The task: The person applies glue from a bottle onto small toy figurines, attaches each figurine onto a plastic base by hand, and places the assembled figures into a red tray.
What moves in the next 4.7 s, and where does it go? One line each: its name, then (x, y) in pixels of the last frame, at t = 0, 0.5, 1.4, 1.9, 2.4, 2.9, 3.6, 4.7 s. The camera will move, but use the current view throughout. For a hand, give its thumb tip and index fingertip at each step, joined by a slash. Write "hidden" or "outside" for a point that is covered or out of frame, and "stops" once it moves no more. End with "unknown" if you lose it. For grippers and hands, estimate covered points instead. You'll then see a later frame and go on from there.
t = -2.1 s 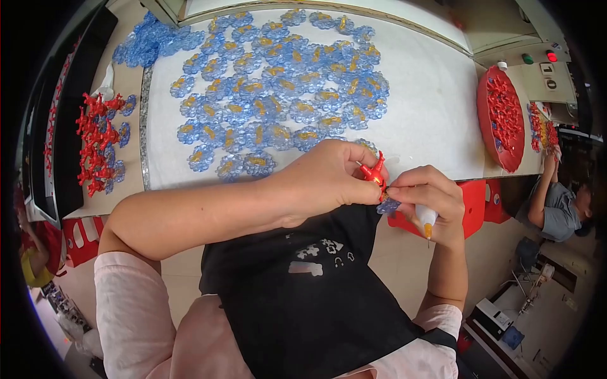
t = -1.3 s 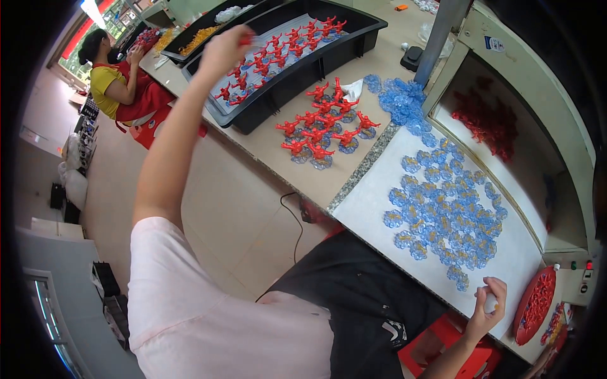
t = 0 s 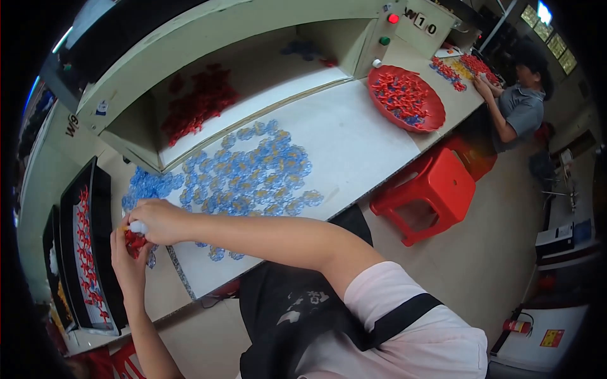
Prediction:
white glue bottle with orange nozzle: (138, 227) (436, 78) (354, 156) (224, 226) (134, 279) (457, 96) (462, 113) (482, 32)
red scalloped round tray: (406, 99) (406, 99) (406, 99) (406, 99) (406, 99) (406, 99) (416, 90) (464, 57)
large bunch of red figurines on blue bases: (136, 242) (420, 88) hidden hidden hidden hidden hidden hidden
small bunch of red figurines on blue bases: (125, 256) (125, 256) (130, 264) (126, 255) (122, 245) (341, 88) hidden hidden
red figurine on blue base: (155, 253) (155, 253) (155, 253) (155, 253) (151, 241) hidden hidden hidden
left hand: (143, 248)/(125, 220) (417, 84)/(424, 66) (111, 279)/(96, 274) (115, 306)/(105, 304) (95, 263)/(88, 261) (384, 61)/(373, 47) (422, 59)/(409, 64) (452, 38)/(450, 42)
right hand: (147, 237)/(130, 226) (430, 85)/(427, 71) (351, 155)/(337, 145) (318, 155)/(322, 139) (140, 274)/(126, 278) (450, 94)/(455, 89) (455, 112)/(457, 106) (475, 32)/(479, 37)

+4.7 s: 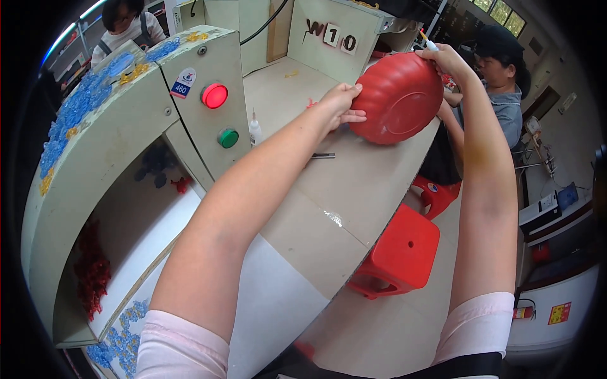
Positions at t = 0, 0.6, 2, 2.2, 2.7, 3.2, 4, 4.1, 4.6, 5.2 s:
white glue bottle with orange nozzle: (432, 46) (405, 38) outside hidden outside (79, 306) (75, 320) (75, 330) outside outside
red scalloped round tray: (396, 99) (400, 108) outside hidden outside stops
pile of red figurines: (93, 270) (93, 270) (93, 270) (93, 270) (93, 270) (95, 282) (99, 313) (97, 321) (102, 341) (102, 341)
pile of blue and gold plastic bases: (126, 339) (126, 339) (126, 339) (126, 339) (126, 339) (126, 339) (126, 339) (126, 339) outside outside
left hand: (361, 84)/(359, 93) (362, 124)/(367, 132) unknown
right hand: (416, 49)/(426, 58) (394, 52)/(401, 52) outside outside outside (82, 314)/(75, 306) (77, 327)/(71, 317) (77, 336)/(71, 326) outside outside

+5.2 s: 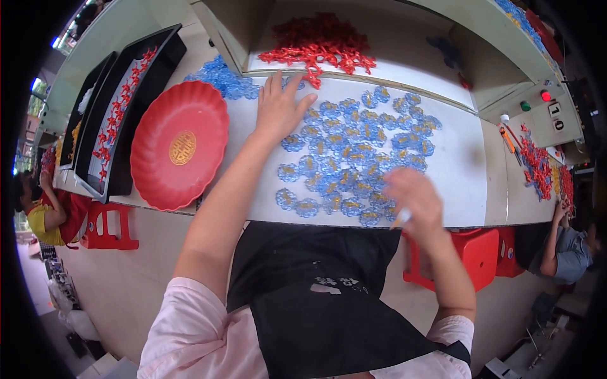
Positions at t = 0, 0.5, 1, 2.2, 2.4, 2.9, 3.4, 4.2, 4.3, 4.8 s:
white glue bottle with orange nozzle: (403, 217) (384, 216) (440, 257) (435, 229) (415, 234) (404, 233) (401, 233) (412, 232) (432, 229) (468, 109)
pile of blue and gold plastic bases: (356, 156) (372, 143) stops
red toy figurine: hidden hidden hidden (359, 190) (362, 191) (365, 193) (364, 193) (374, 193) (372, 186) (348, 162)
left hand: (314, 98)/(300, 76) (351, 202)/(369, 162) (308, 93)/(310, 84) (358, 199)/(365, 183) (359, 200)/(367, 187) (363, 201)/(369, 189) (363, 201)/(368, 189) (371, 195)/(376, 188) (370, 186)/(376, 181) (344, 166)/(352, 158)
right hand: (394, 199)/(388, 190) (385, 200)/(381, 191) (430, 240)/(431, 231) (432, 234)/(445, 223) (400, 242)/(427, 230) (383, 243)/(412, 230) (380, 240)/(408, 229) (395, 236)/(422, 227) (416, 230)/(445, 223) (452, 112)/(456, 106)

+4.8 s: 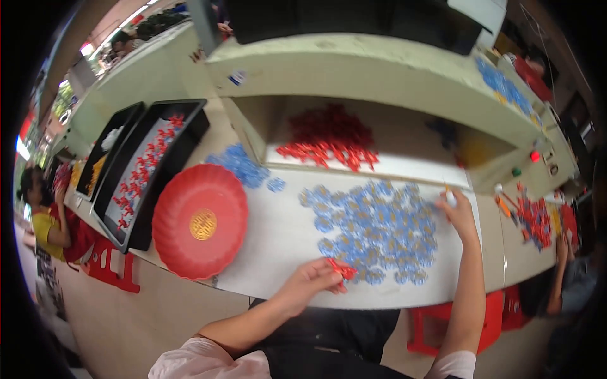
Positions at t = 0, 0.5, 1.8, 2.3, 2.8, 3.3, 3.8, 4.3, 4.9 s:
white glue bottle with orange nozzle: (451, 199) (460, 247) (387, 296) (382, 305) (382, 307) (382, 312) (406, 303) (484, 312) (439, 320)
red toy figurine: (341, 270) (329, 276) (355, 291) (353, 292) (355, 292) (356, 294) (370, 285) (430, 279) (408, 288)
blue and gold plastic base: hidden (442, 241) (379, 304) (374, 310) (372, 310) (369, 313) (369, 300) (419, 286) (407, 302)
left hand: (338, 274)/(346, 265) (314, 283)/(327, 273) (348, 292)/(356, 283) (346, 294)/(353, 289) (349, 294)/(356, 288) (351, 295)/(357, 292) (381, 285)/(384, 285) (466, 297)/(465, 288) (417, 307)/(419, 299)
right hand: (436, 205)/(440, 198) (434, 242)/(440, 229) (369, 298)/(373, 292) (361, 304)/(361, 295) (363, 304)/(361, 296) (366, 307)/(361, 300) (402, 301)/(394, 294) (473, 308)/(480, 298) (424, 313)/(426, 307)

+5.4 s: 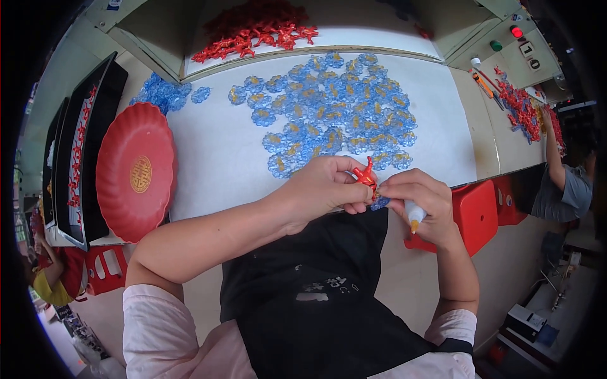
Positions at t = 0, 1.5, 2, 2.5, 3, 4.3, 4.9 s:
white glue bottle with orange nozzle: (414, 211) (444, 194) (432, 195) (374, 221) (368, 226) (452, 168) (456, 90)
red toy figurine: (366, 177) hidden (126, 156) stops
blue and gold plastic base: (379, 202) hidden (138, 155) stops
red toy figurine: hidden hidden (281, 165) (297, 172) (302, 178) (304, 142) (336, 126)
left hand: (371, 193)/(373, 184) (268, 23)/(274, 8) (286, 177)/(283, 154) (298, 185)/(303, 164) (304, 191)/(308, 169) (302, 150)/(309, 137) (333, 122)/(334, 106)
right hand: (385, 202)/(384, 190) (430, 202)/(452, 173) (427, 206)/(437, 179) (348, 240)/(387, 209) (339, 238)/(376, 215) (434, 167)/(454, 159) (451, 82)/(447, 66)

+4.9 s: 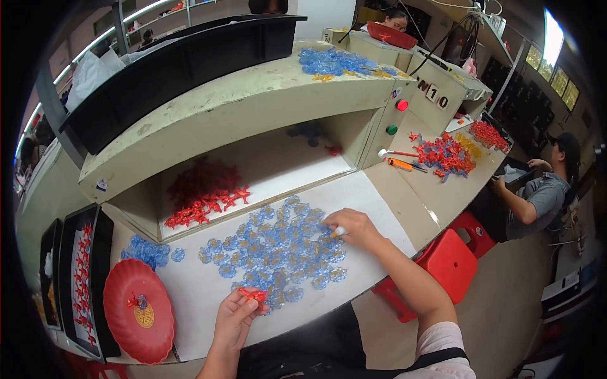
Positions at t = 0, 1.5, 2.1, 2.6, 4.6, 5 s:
white glue bottle with orange nozzle: (340, 231) (287, 320) (286, 325) (288, 329) (288, 335) (322, 320)
red toy figurine: (254, 298) (256, 320) (258, 321) (261, 324) (109, 306) (115, 302)
blue and gold plastic base: hidden (279, 327) (276, 330) (279, 333) (114, 306) (121, 301)
left hand: (252, 297)/(253, 287) (252, 326)/(262, 319) (255, 327)/(262, 320) (258, 327)/(267, 324) (109, 311)/(106, 298) (202, 221)/(210, 211)
right hand: (336, 226)/(328, 218) (274, 327)/(270, 321) (275, 329)/(263, 325) (278, 333)/(265, 330) (275, 331)/(269, 323) (307, 318)/(307, 306)

